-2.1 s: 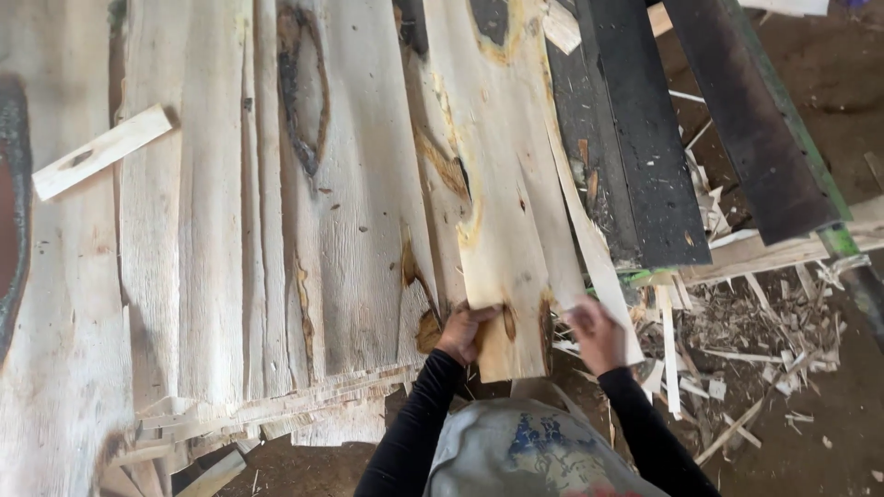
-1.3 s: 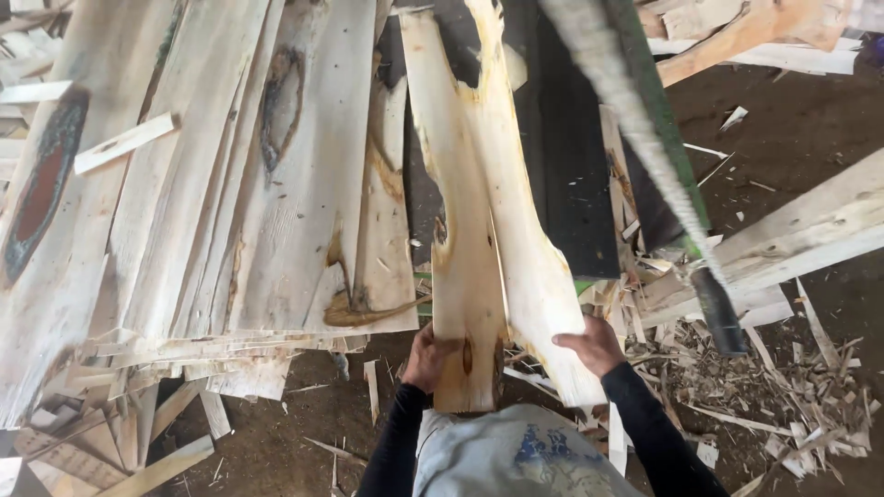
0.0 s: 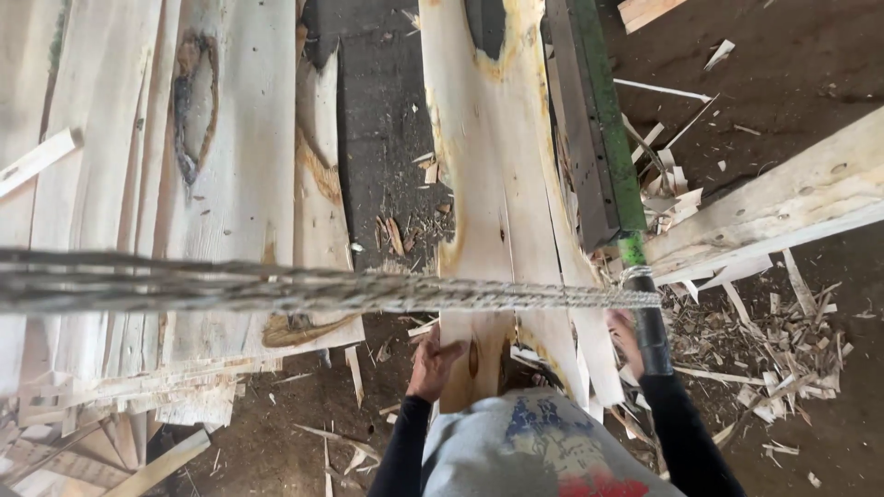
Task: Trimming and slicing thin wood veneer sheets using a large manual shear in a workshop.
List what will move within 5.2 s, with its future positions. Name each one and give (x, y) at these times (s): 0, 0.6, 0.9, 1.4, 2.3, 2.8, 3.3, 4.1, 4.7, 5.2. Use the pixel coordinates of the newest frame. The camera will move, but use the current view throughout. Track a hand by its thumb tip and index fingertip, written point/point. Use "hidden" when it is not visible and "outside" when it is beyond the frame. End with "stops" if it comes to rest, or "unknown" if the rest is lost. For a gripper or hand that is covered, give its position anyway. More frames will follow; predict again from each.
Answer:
long pale veneer sheet: (500, 193) (515, 201) (526, 191) (540, 159) (541, 169) (550, 178) (538, 173) (515, 159) (498, 167) (446, 173)
green shear blade lever: (601, 131) (611, 126) (605, 126) (598, 130) (594, 156) (595, 179) (594, 170) (597, 136) stops
left hand: (463, 350)/(458, 326) (467, 370)/(468, 359) (482, 356)/(487, 336) (527, 276)/(527, 267) (535, 250)/(533, 239) (543, 243)/(539, 232) (531, 246)/(527, 236) (537, 318)/(493, 272) (468, 317)/(467, 281) (422, 247)/(392, 231)
right hand: (613, 319)/(611, 307) (653, 321)/(647, 300) (639, 314)/(636, 287) (618, 319)/(623, 293) (622, 327)/(625, 294) (595, 325)/(612, 302) (614, 336)/(621, 310) (617, 324)/(628, 306) (621, 323)/(633, 306) (627, 317)/(631, 302)

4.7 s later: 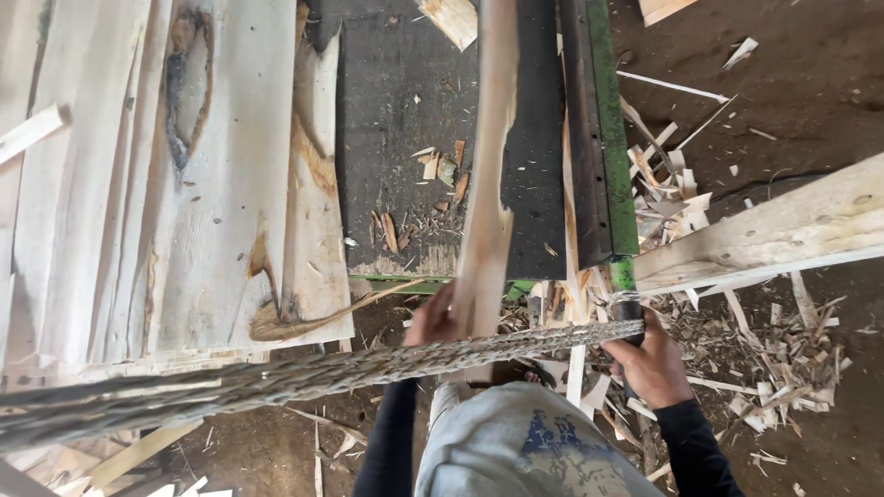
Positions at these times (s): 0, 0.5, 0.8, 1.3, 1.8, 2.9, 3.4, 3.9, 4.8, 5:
long pale veneer sheet: (490, 166) (438, 166) (454, 153) (393, 212) (316, 245) (329, 179) (339, 174) (320, 174) (452, 174) (453, 174)
green shear blade lever: (601, 138) (597, 139) (597, 129) (601, 127) (586, 163) (591, 172) (606, 176) (589, 165) (583, 129) (583, 129)
left hand: (452, 321)/(454, 283) (411, 244)/(380, 226) (434, 186)/(416, 181) (350, 224)/(351, 213) (376, 257)/(394, 274) (339, 184)/(329, 176) (333, 180)/(333, 178) (324, 181)/(316, 171) (483, 296)/(460, 271) (517, 290)/(475, 258)
right hand: (607, 341)/(622, 322) (613, 334)/(619, 317) (609, 330)/(619, 319) (612, 338)/(614, 311) (604, 355)/(608, 320) (600, 344)/(611, 314) (622, 328)/(620, 312) (585, 340)/(604, 326) (528, 365)/(533, 368) (526, 361)/(533, 356)

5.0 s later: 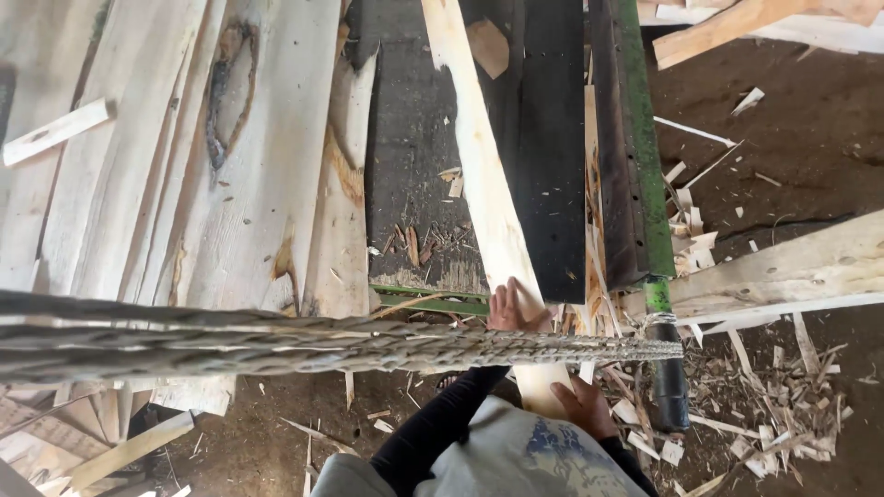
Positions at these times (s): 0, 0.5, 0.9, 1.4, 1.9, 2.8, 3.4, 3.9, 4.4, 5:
long pale veneer sheet: (490, 193) (540, 194) (537, 210) (551, 208) (564, 198) (560, 182) (566, 205) (561, 192) (556, 190) (547, 190)
green shear blade lever: (631, 152) (631, 152) (631, 152) (631, 152) (626, 152) (611, 162) (612, 184) (607, 187) (599, 196) (583, 200)
left hand: (552, 310)/(509, 277) (513, 269)/(521, 259) (513, 312)/(519, 301) (530, 360)/(529, 360) (539, 339)/(538, 333) (551, 321)/(540, 288) (553, 317)/(547, 283) (548, 254)/(537, 224) (535, 242)/(536, 215) (536, 244)/(533, 217)
right hand: (556, 384)/(562, 380) (568, 357)/(590, 337) (569, 369)/(581, 355) (570, 368)/(574, 353) (634, 358)/(641, 328) (620, 360)/(630, 337) (603, 364)/(618, 344) (619, 364)/(632, 336) (601, 361)/(616, 337) (589, 364)/(604, 343)

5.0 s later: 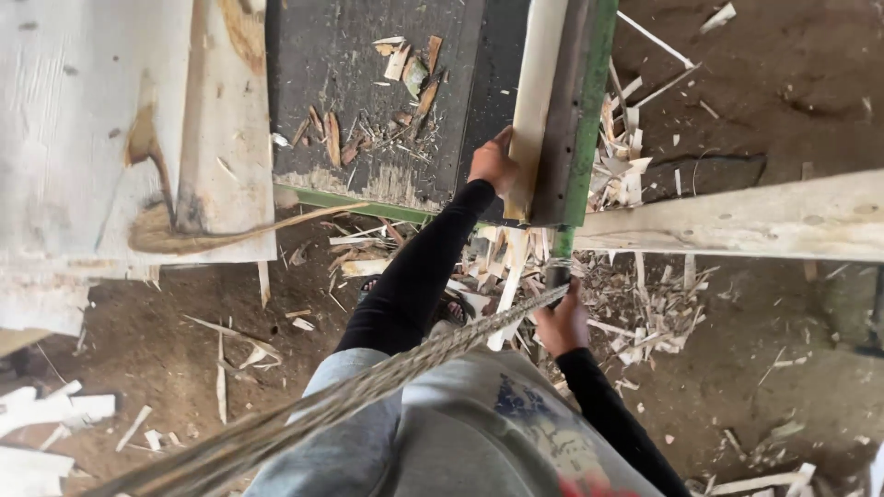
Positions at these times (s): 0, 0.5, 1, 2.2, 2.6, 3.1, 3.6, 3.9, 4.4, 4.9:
long pale veneer sheet: (535, 97) (541, 43) (532, 69) (448, 136) (412, 178) (400, 219) (410, 185) (370, 132) (274, 6) (271, 61)
green shear blade lever: (577, 117) (618, 83) (634, 74) (639, 88) stops
small thin veneer scrap: hidden hidden hidden outside outside (546, 143) (525, 187) hidden hidden hidden
left hand: (509, 163)/(511, 128) (505, 145)/(512, 139) (479, 221)/(482, 207) (326, 327)/(335, 314) (286, 364)/(287, 326) (325, 264)/(316, 235) (297, 232)/(326, 223) (346, 164)/(345, 156) outside (271, 57)/(253, 27)
right hand: (542, 304)/(561, 284) (565, 312)/(589, 287) (575, 315)/(597, 296) (500, 313)/(514, 293) (385, 233)/(392, 227) (468, 183)/(497, 154) (442, 214)/(445, 212) (408, 302)/(407, 296) (422, 284)/(419, 273) (479, 267)/(472, 270)

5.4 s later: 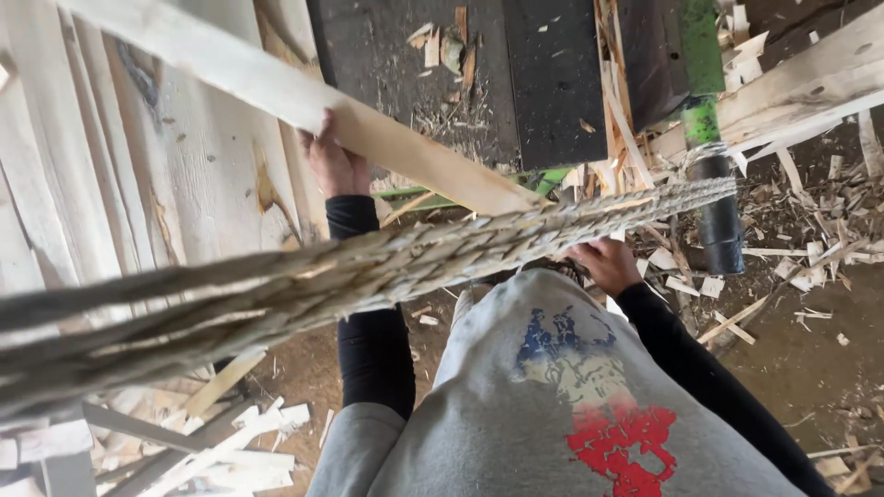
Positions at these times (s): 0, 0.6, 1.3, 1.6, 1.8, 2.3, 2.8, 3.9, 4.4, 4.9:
long pale veneer sheet: (325, 113) (336, 100) (342, 106) (316, 125) (279, 177) (297, 223) outside hidden hidden hidden
green shear blade lever: (680, 62) (672, 11) (614, 46) (633, 35) (622, 1) outside stops
narrow pointed veneer strip: hidden hidden hidden hidden hidden hidden hidden (581, 44) (586, 51) (641, 11)
left hand: (326, 111)/(302, 97) (426, 89)/(402, 89) (424, 96)/(407, 95) (409, 120)/(390, 120) (421, 174)/(408, 172) (427, 231)/(413, 229) (268, 306)/(245, 306) unknown
right hand: (577, 245)/(579, 255) (680, 216)/(689, 181) (617, 225)/(636, 208) (638, 226)/(650, 205) (673, 219)/(639, 214) (575, 233)/(572, 226) (434, 300)/(423, 281) (568, 173)/(589, 158) (603, 161)/(604, 157) (634, 155)/(634, 150)

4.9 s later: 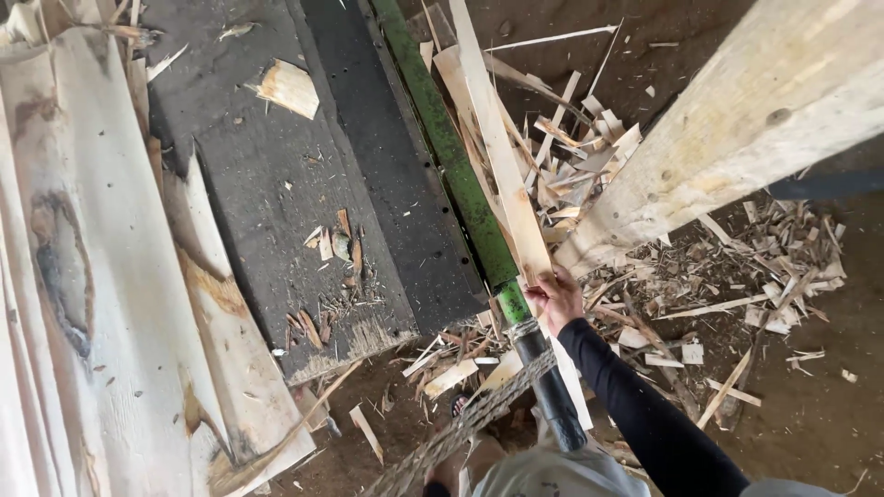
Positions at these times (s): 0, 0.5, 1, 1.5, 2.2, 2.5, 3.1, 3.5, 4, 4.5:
narrow pointed veneer strip: (503, 152) (504, 168) (404, 127) (266, 221) stops
wide split veneer offcut: (470, 117) (470, 117) (470, 117) (470, 117) (470, 117) (488, 133) (483, 120) (465, 110) (298, 162) (347, 145)
left hand: (455, 476)/(443, 463) (398, 317)/(386, 307) (374, 253)/(372, 230) (416, 263)/(399, 257) (417, 262)/(395, 251) (415, 262)/(392, 251) (417, 263)/(394, 254) (412, 266)/(387, 258) (400, 274)/(376, 270) (409, 265)/(381, 261)
right hand: (541, 277)/(542, 270) (550, 290)/(551, 279) (473, 239)/(464, 175) (515, 278)/(511, 264) (503, 270)/(506, 266) (511, 263)/(513, 263) (548, 251)/(550, 244) (572, 193)/(564, 185) (348, 133)/(341, 101) (515, 275)/(523, 264)

